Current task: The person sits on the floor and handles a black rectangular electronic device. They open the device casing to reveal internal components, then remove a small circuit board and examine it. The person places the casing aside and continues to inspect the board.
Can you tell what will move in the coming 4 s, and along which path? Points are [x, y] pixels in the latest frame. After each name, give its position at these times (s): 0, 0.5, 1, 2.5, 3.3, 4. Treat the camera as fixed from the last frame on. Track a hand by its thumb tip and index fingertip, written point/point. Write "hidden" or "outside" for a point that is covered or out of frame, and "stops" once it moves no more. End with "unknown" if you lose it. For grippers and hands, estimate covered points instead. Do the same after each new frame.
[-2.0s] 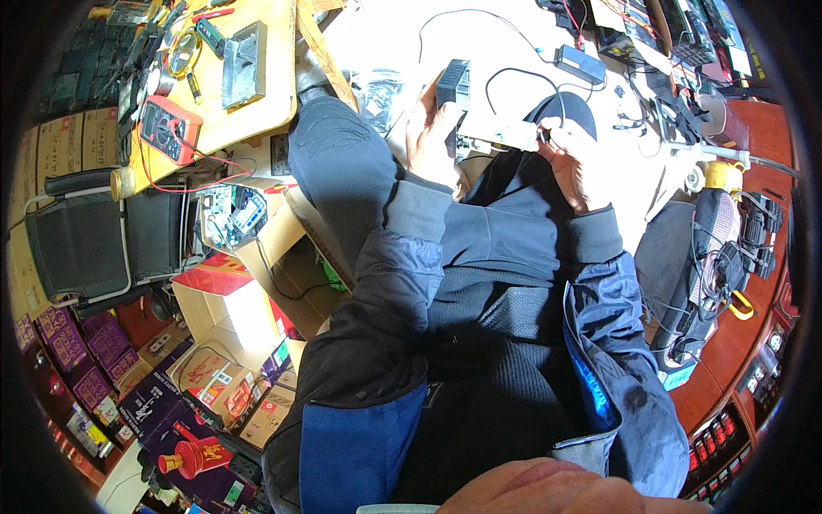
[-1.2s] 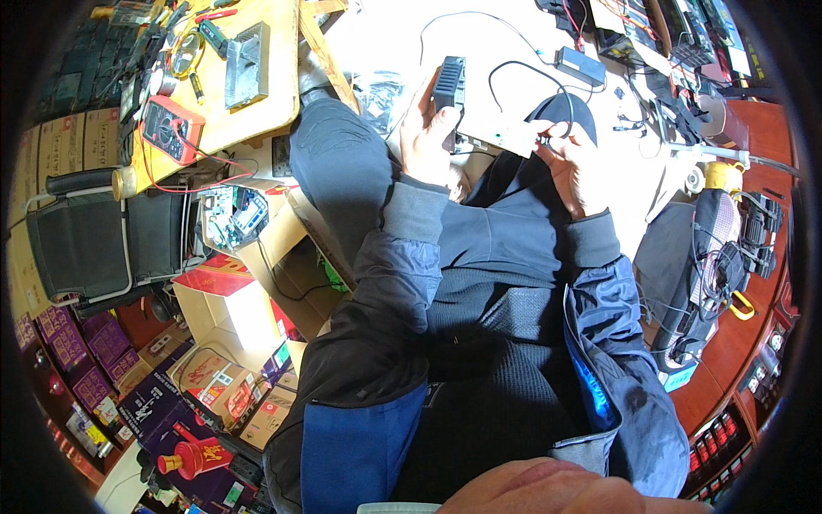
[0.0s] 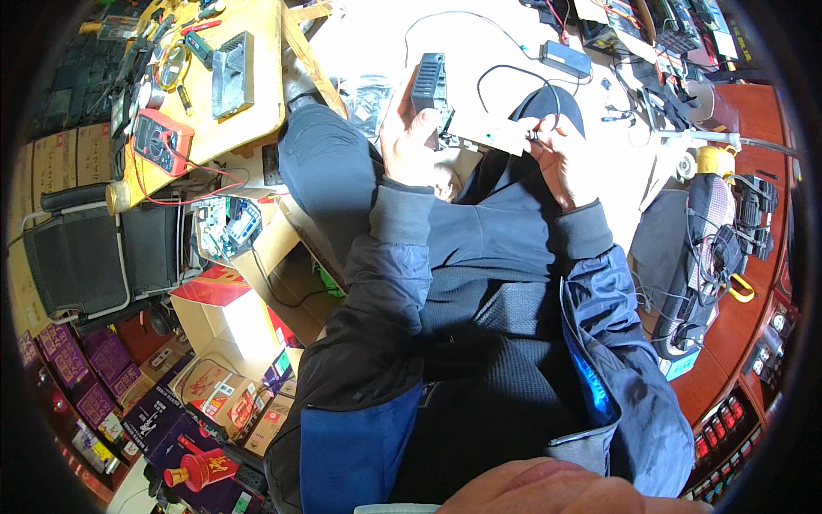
black plastic casing half: [429, 86] [435, 90] [438, 93] [437, 102] [460, 112] [428, 83]
small circuit board with cables: [488, 130] [488, 127] [483, 134] [515, 125] [515, 121] [495, 113]
left hand: [433, 109]/[421, 70] [451, 119]/[432, 89] [439, 105]/[432, 90] [427, 97]/[432, 81] [468, 139]/[457, 99] [448, 133]/[445, 112]
right hand: [551, 132]/[545, 127] [550, 127]/[540, 118] [552, 122]/[541, 119] [565, 123]/[555, 115] [562, 110]/[544, 107] [553, 97]/[542, 93]

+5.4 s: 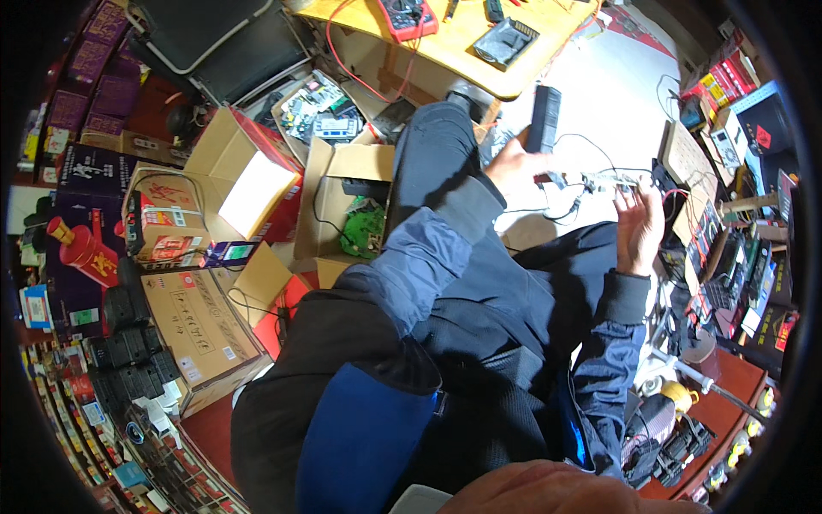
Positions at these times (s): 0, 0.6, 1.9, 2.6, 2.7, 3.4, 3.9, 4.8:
black plastic casing half: [543, 125] [345, 165] [348, 6] [348, 6] [348, 6] hidden hidden hidden
small circuit board with cables: [614, 185] [658, 156] [633, 183] [620, 163] [619, 166] [619, 188] [623, 162] [614, 158]
black plastic casing half: [503, 42] [503, 42] [503, 42] [503, 42] [512, 41] [351, 5] outside outside
left hand: [561, 176]/[569, 157] [342, 167]/[371, 159] [329, 18]/[335, 42] [523, 79]/[476, 26] [521, 75]/[484, 27] [371, 16]/[328, 6] outside [599, 174]/[602, 147]
right hand: [647, 190]/[645, 190] [695, 171]/[685, 161] [668, 194]/[659, 183] [659, 166]/[648, 158] [659, 173]/[649, 166] [652, 194]/[650, 186] [662, 173]/[658, 160] [654, 183]/[652, 160]

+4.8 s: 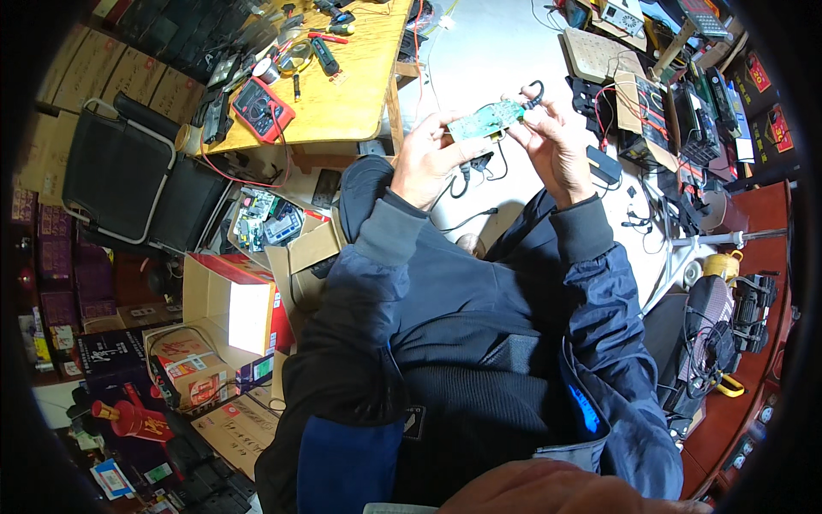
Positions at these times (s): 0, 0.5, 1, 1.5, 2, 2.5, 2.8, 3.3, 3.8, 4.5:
small circuit board with cables: [487, 121] [468, 141] [469, 141] [463, 144] [463, 146] [466, 145] [477, 143] [480, 150] [474, 153] [469, 141]
left hand: [477, 146]/[472, 119] [459, 167]/[453, 121] [462, 171]/[453, 124] [460, 173]/[450, 124] [462, 174]/[450, 128] [468, 172]/[453, 129] [472, 170]/[459, 136] [464, 154]/[468, 148] [446, 138]/[472, 154] [432, 133]/[466, 156]
right hand: [538, 114]/[528, 92] [525, 142]/[530, 103] [520, 144]/[519, 138] [520, 143]/[520, 136] [522, 143]/[521, 135] [524, 145]/[528, 126] [508, 158]/[509, 140] [508, 154]/[510, 142] [515, 154]/[521, 133] [490, 160]/[496, 138]

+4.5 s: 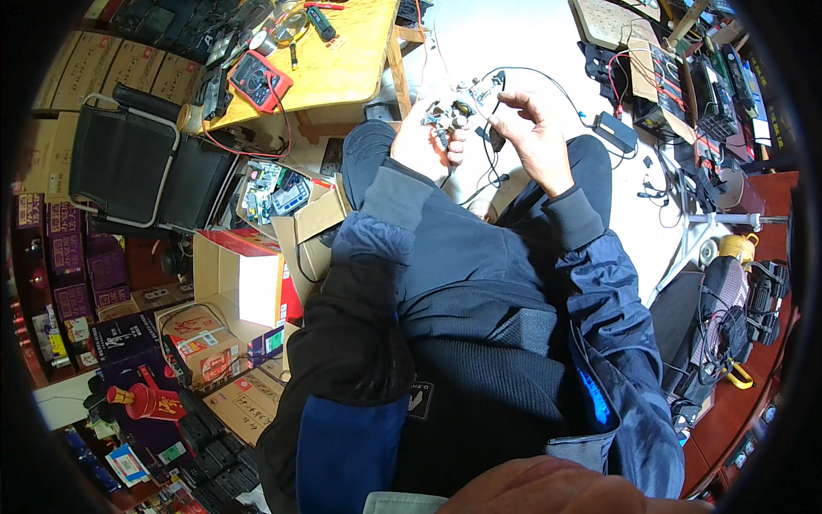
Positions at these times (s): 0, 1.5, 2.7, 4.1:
small circuit board with cables: [473, 100] [483, 111] [489, 110] [495, 115]
left hand: [433, 94]/[471, 116] [460, 120]/[462, 111] [468, 128]/[466, 118] [478, 135]/[476, 97]
right hand: [495, 120]/[501, 98] [514, 108]/[515, 98] [520, 109]/[523, 98] [523, 120]/[520, 103]

